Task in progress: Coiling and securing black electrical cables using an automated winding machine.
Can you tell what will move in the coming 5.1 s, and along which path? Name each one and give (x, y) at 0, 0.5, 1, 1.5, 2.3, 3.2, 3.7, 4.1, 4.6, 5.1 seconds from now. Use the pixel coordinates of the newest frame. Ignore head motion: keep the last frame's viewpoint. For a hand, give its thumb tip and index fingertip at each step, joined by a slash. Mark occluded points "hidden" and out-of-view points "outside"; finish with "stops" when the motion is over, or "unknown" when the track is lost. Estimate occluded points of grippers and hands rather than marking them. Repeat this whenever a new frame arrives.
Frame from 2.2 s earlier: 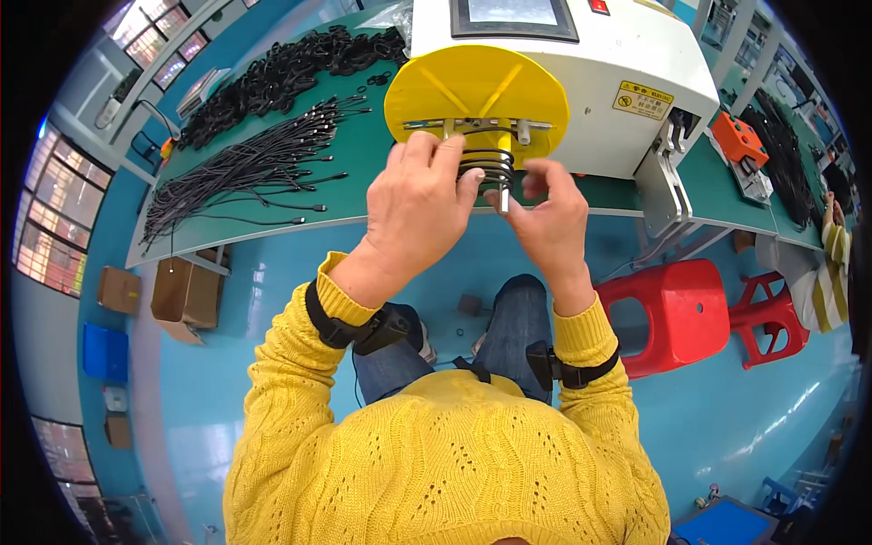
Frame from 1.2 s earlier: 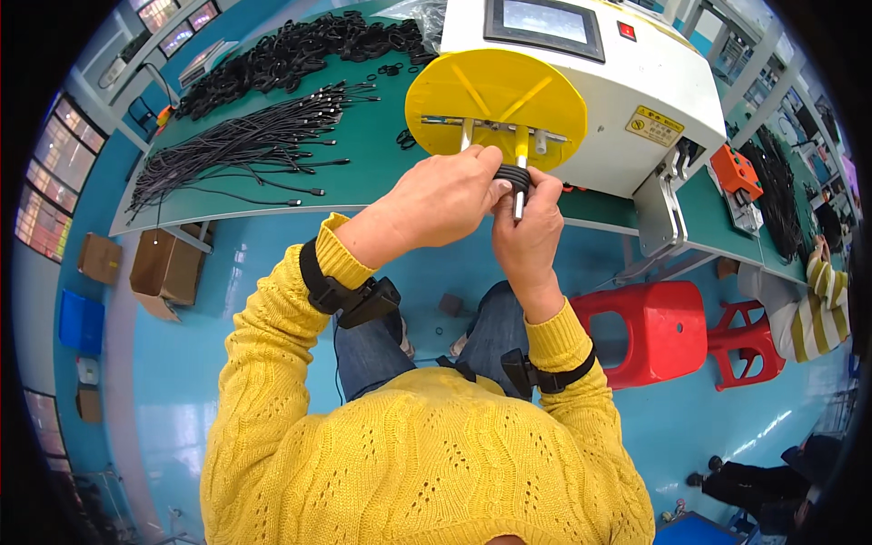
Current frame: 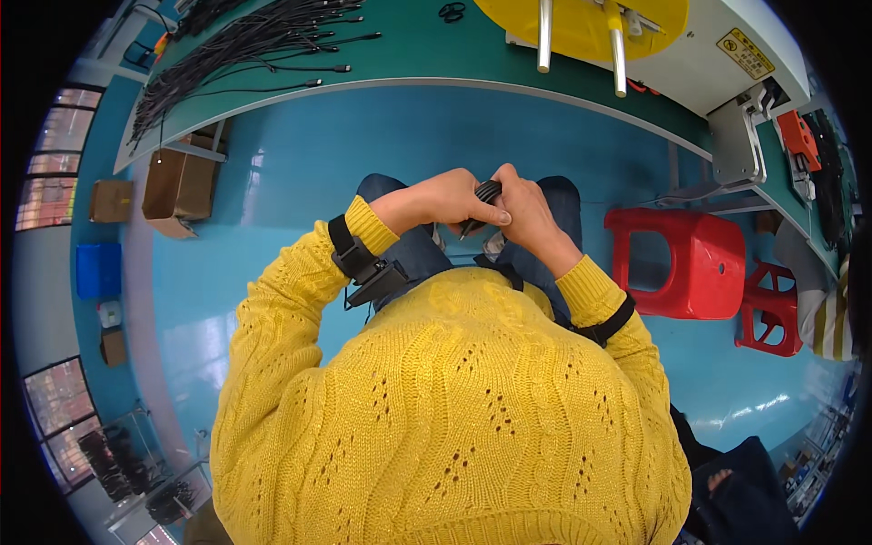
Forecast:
black electrical cable: (484, 199) (486, 222) (472, 213) (467, 213) (388, 173) (419, 27) (394, 39) (419, 129) (466, 165) (458, 170)
small black rubber band: hidden hidden hidden hidden (458, 11) (486, 52) (486, 92) (457, 164) (507, 155) hidden
left hand: (499, 222)/(479, 223) (508, 239)/(499, 248) (488, 225)/(483, 241) (482, 235)/(478, 238) (414, 182)/(409, 186) (428, 35)/(420, 27) (425, 44)/(422, 41) (446, 139)/(442, 132) (487, 193)/(486, 186) (475, 206)/(485, 188)
right hand: (492, 197)/(501, 185) (491, 216)/(493, 202) (486, 206)/(481, 202) (473, 208)/(474, 197) (452, 20)/(458, 17) (495, 52)/(490, 55) (503, 89)/(496, 93) (468, 160)/(462, 163) (511, 174)/(494, 144) (502, 167)/(493, 166)

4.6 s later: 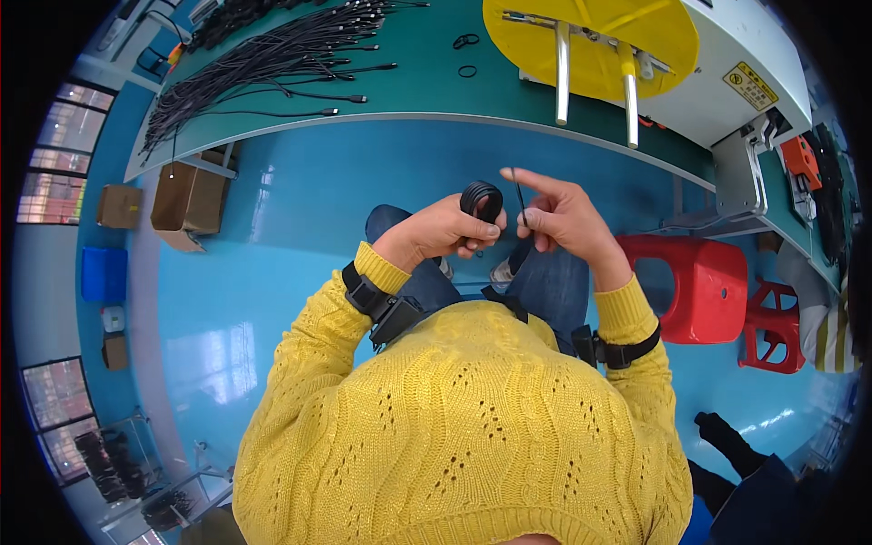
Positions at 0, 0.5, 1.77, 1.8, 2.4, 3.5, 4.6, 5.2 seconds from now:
black electrical cable: (480, 203) (472, 209) (375, 39) outside hidden hidden hidden hidden
black electrical cable: (234, 113) (234, 113) (234, 113) (234, 113) (226, 125) (399, 89) (576, 58) (592, 78)
left hand: (500, 232)/(499, 224) (488, 244)/(498, 226) (374, 43)/(393, 59) (346, 7)/(370, 18) (295, 128)/(297, 122) (578, 56)/(576, 48) (539, 83)/(544, 63) (591, 105)/(598, 74)
right hand: (524, 214)/(507, 182) (514, 205)/(505, 203) (515, 259)/(518, 268) (515, 259)/(518, 268) (513, 236)/(513, 243) (633, 90)/(641, 85) (572, 222)/(572, 224) (592, 193)/(593, 192)

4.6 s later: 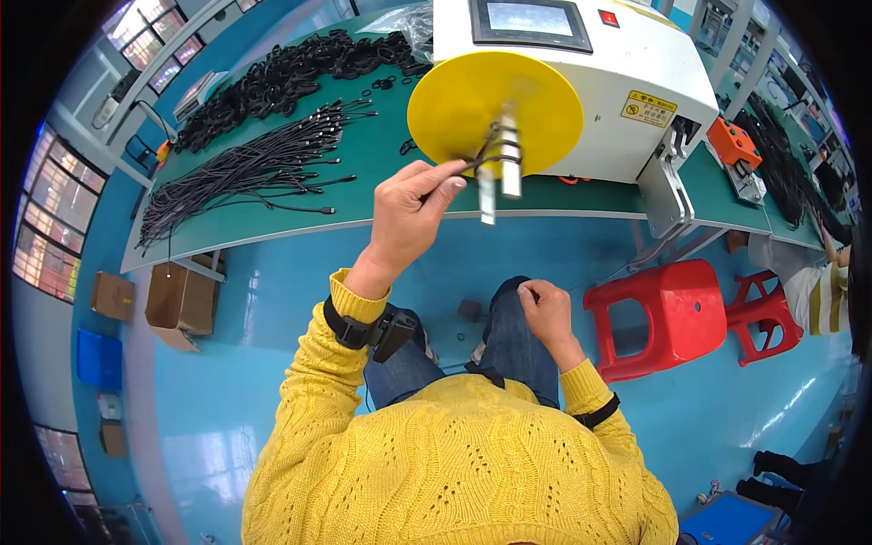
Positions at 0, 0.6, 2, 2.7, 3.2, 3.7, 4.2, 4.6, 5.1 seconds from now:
black electrical cable: (490, 147) (517, 164) (530, 181) (531, 177) (530, 198) (430, 315) (424, 344) (433, 335) (432, 336)
left hand: (456, 182)/(457, 164) (495, 190)/(495, 163) (509, 188)/(496, 161) (495, 187)/(493, 152) (498, 212)/(497, 184) (436, 300)/(441, 284) (464, 344)/(456, 354) (466, 330)/(460, 342) (458, 350)/(455, 357)
right hand: (523, 289)/(524, 291) (529, 259)/(530, 258) (504, 197)/(537, 166) (508, 189)/(529, 176) (511, 197)/(525, 191) (456, 288)/(458, 277) (458, 321)/(457, 309) (454, 325)/(454, 317) (453, 328)/(454, 320)

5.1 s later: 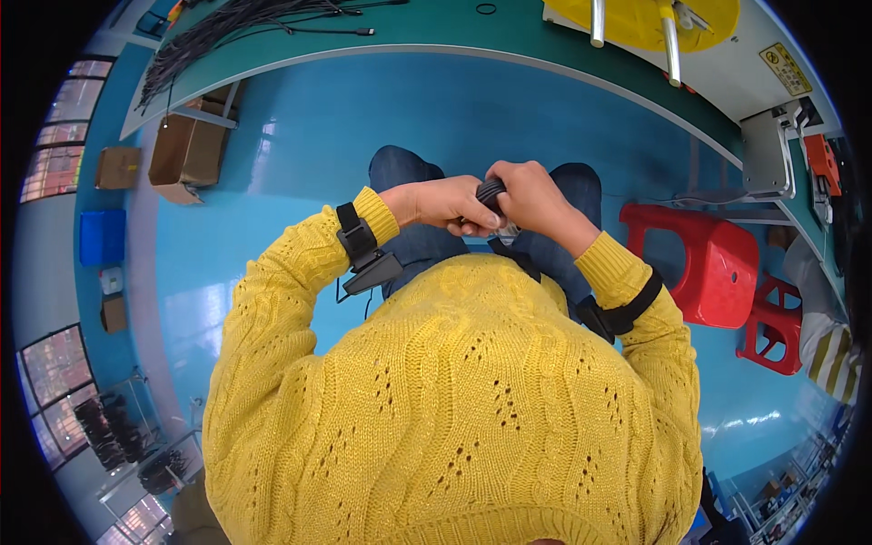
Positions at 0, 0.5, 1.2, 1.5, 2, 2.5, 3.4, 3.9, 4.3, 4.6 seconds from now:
black electrical cable: (489, 195) (487, 188) (486, 180) (485, 180) (494, 180) (496, 188) (488, 165) (488, 179) (484, 180) (477, 175)
left hand: (501, 221)/(493, 229) (495, 210)/(491, 217) (484, 188)/(479, 195) (483, 181)/(472, 188) (478, 169)/(474, 177) (484, 186)/(481, 193) (482, 173)/(478, 160) (476, 189)/(473, 175) (474, 198)/(475, 184) (471, 195)/(471, 180)
right hand: (497, 194)/(499, 185) (497, 193)/(508, 184) (505, 179)/(513, 180) (504, 178)/(512, 179) (510, 178)/(517, 179) (505, 186)/(512, 187) (511, 164)/(519, 163) (512, 173)/(510, 164) (506, 178)/(502, 167) (499, 174)/(503, 169)

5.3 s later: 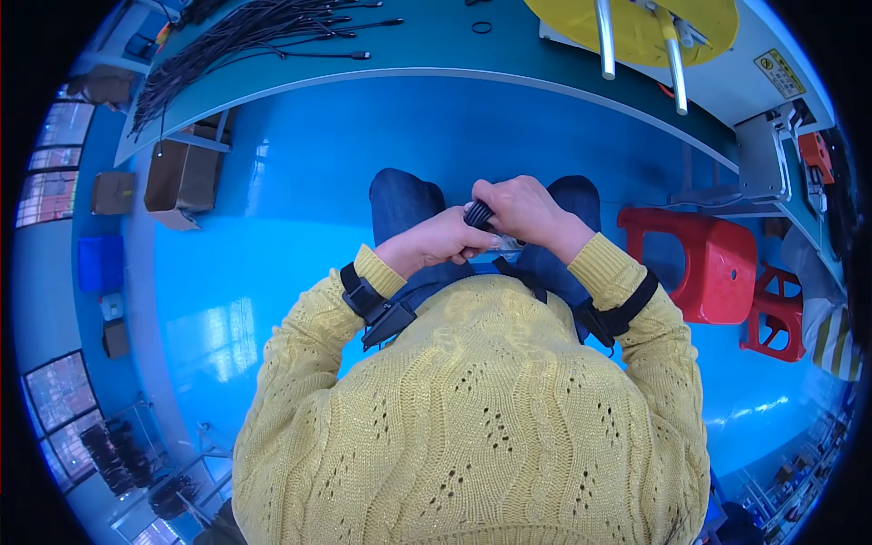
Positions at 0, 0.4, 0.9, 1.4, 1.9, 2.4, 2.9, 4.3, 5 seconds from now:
black electrical cable: (478, 215) (480, 200) (456, 173) (394, 127) (436, 139) (483, 167) (492, 186) (483, 177) outside
small black rubber band: (481, 27) (481, 27) (481, 27) (447, 58) (503, 190) (522, 171) hidden hidden hidden
left hand: (498, 244)/(498, 237) (501, 224)/(495, 210) (482, 192)/(485, 190) (384, 105)/(417, 116) (466, 143)/(465, 148) (506, 184)/(495, 182) (506, 211)/(499, 205) (505, 209)/(494, 197) outside
right hand: (482, 210)/(487, 199) (467, 203)/(488, 191) (440, 148)/(467, 141) (450, 56)/(458, 66) (501, 184)/(500, 195) (534, 178)/(510, 158) (487, 225)/(472, 164) (457, 180)/(491, 171) (514, 230)/(522, 231)

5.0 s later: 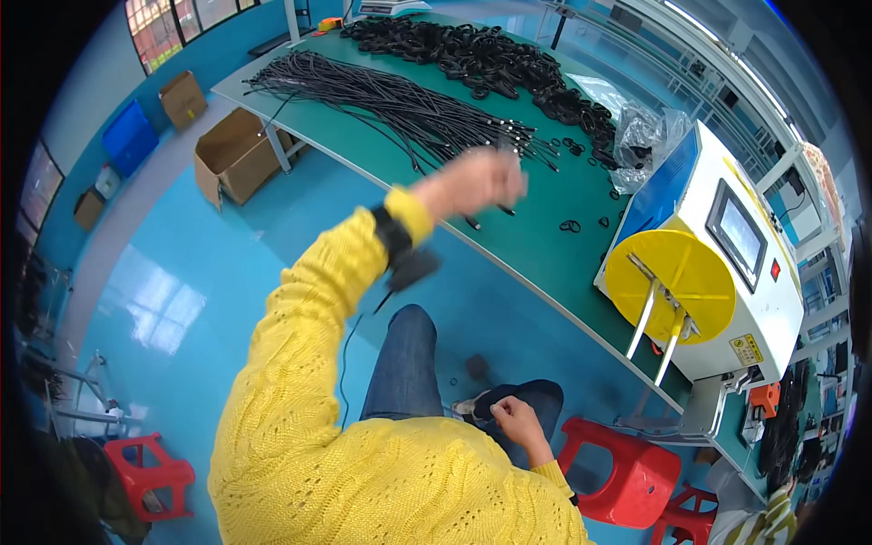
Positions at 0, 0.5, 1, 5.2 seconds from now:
left hand: (509, 173)/(511, 177) (627, 400)/(694, 287) (685, 334)/(722, 234) unknown

